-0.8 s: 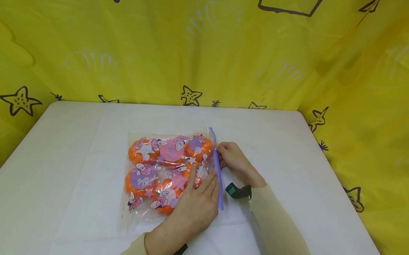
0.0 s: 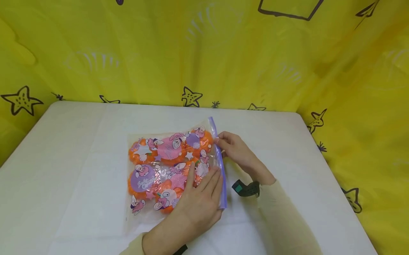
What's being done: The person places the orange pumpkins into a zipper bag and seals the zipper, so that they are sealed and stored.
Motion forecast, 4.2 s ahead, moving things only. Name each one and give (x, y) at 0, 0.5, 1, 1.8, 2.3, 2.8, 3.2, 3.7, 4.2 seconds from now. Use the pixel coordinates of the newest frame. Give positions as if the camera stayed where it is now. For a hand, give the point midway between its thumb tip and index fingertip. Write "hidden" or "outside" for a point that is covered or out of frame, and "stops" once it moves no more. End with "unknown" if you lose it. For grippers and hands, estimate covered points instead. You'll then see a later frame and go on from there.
printed zipper bag of orange pumpkins: (174, 174) (179, 167) (182, 166) (184, 169) (182, 171) stops
left hand: (227, 193) (210, 149) (211, 124) (215, 134) (213, 130) (212, 131) (220, 161) (226, 180) (233, 202)
right hand: (217, 142) (222, 134) (225, 138) (225, 140) (223, 146) (223, 149) (224, 152) (227, 156) (228, 156)

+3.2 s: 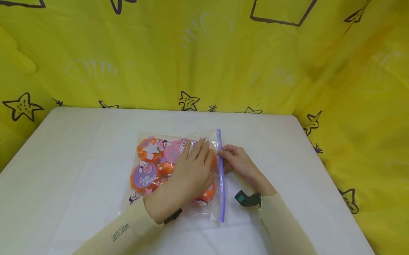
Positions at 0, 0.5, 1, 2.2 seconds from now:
left hand: (216, 162) (222, 181) (229, 203) (226, 202)

